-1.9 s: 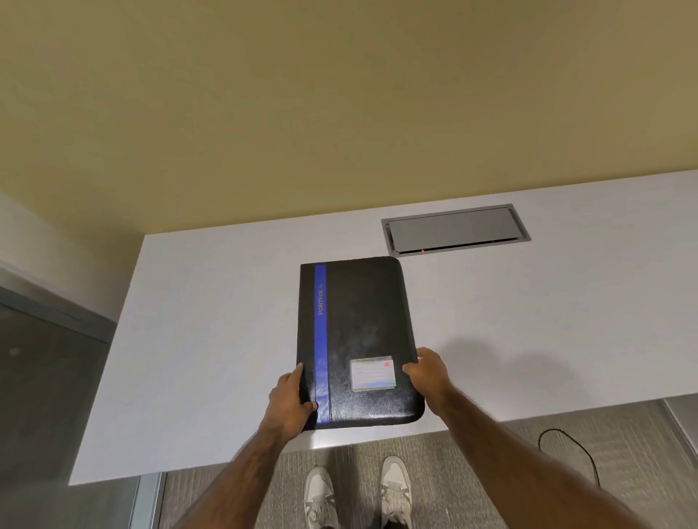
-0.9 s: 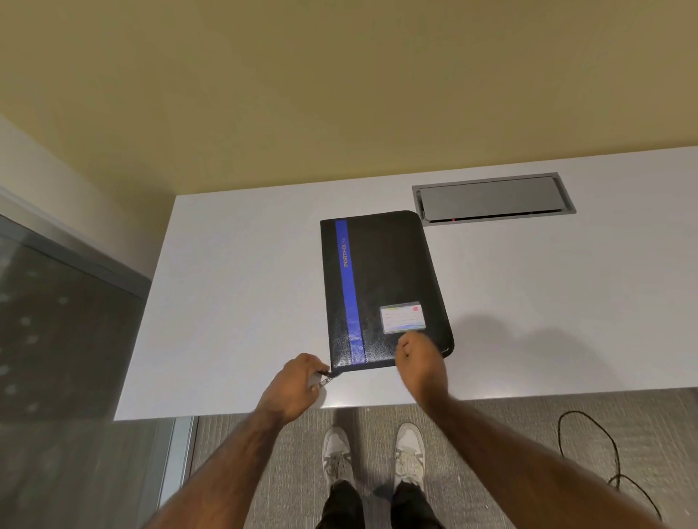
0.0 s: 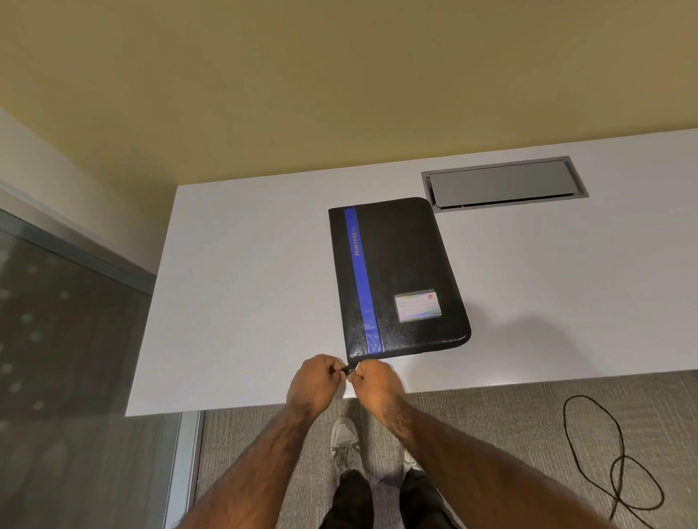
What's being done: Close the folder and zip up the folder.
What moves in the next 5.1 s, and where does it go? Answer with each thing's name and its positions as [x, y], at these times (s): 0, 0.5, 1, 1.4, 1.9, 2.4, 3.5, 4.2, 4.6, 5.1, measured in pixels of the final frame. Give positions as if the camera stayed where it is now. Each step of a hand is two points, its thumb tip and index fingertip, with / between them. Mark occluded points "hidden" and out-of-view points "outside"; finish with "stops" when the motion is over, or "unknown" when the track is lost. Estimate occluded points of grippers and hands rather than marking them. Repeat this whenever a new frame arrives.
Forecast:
black zip portfolio folder with blue stripe: [395, 276] [395, 276] [393, 278] [392, 277] [390, 277] [394, 276] [407, 274] stops
left hand: [337, 374]/[345, 379] [331, 362]/[336, 364] [322, 360]/[327, 362] [319, 359]/[327, 366] [323, 351]/[334, 344] [445, 320]/[461, 298] [463, 303]/[474, 299] [453, 230]/[452, 228] [455, 235]/[454, 217] [454, 229]/[457, 215]
right hand: [353, 373]/[357, 382] [368, 371]/[369, 372] [409, 360]/[412, 361] [442, 358]/[440, 362] [464, 336]/[466, 348] [466, 341]/[469, 340] [463, 249]/[462, 236] [458, 255]/[456, 258] [457, 252]/[451, 255] [459, 249]/[454, 253]

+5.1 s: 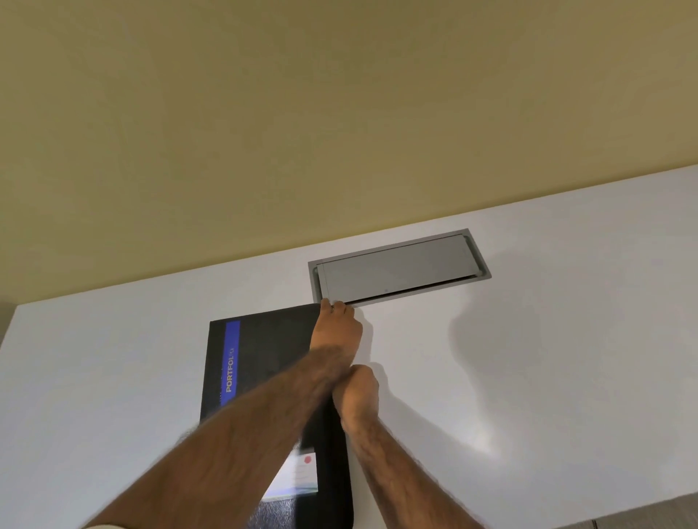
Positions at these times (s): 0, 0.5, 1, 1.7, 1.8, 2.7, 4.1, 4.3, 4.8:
black zip portfolio folder with blue stripe: [274, 417] [273, 408] [275, 409] [275, 422] [272, 422] [250, 399] [253, 340] stops
left hand: [338, 339]/[344, 317] [314, 300]/[315, 288] [258, 306]/[248, 302] [212, 345]/[208, 347] [218, 372]/[209, 371] [183, 404]/[193, 408] [197, 351]/[197, 352] stops
right hand: [341, 369]/[333, 377] [332, 372]/[334, 374] [336, 367]/[345, 364] [335, 379]/[337, 387] [337, 390]/[338, 391] [314, 392]/[310, 386] [302, 334]/[304, 319] [292, 345]/[305, 316] [282, 360]/[297, 321]

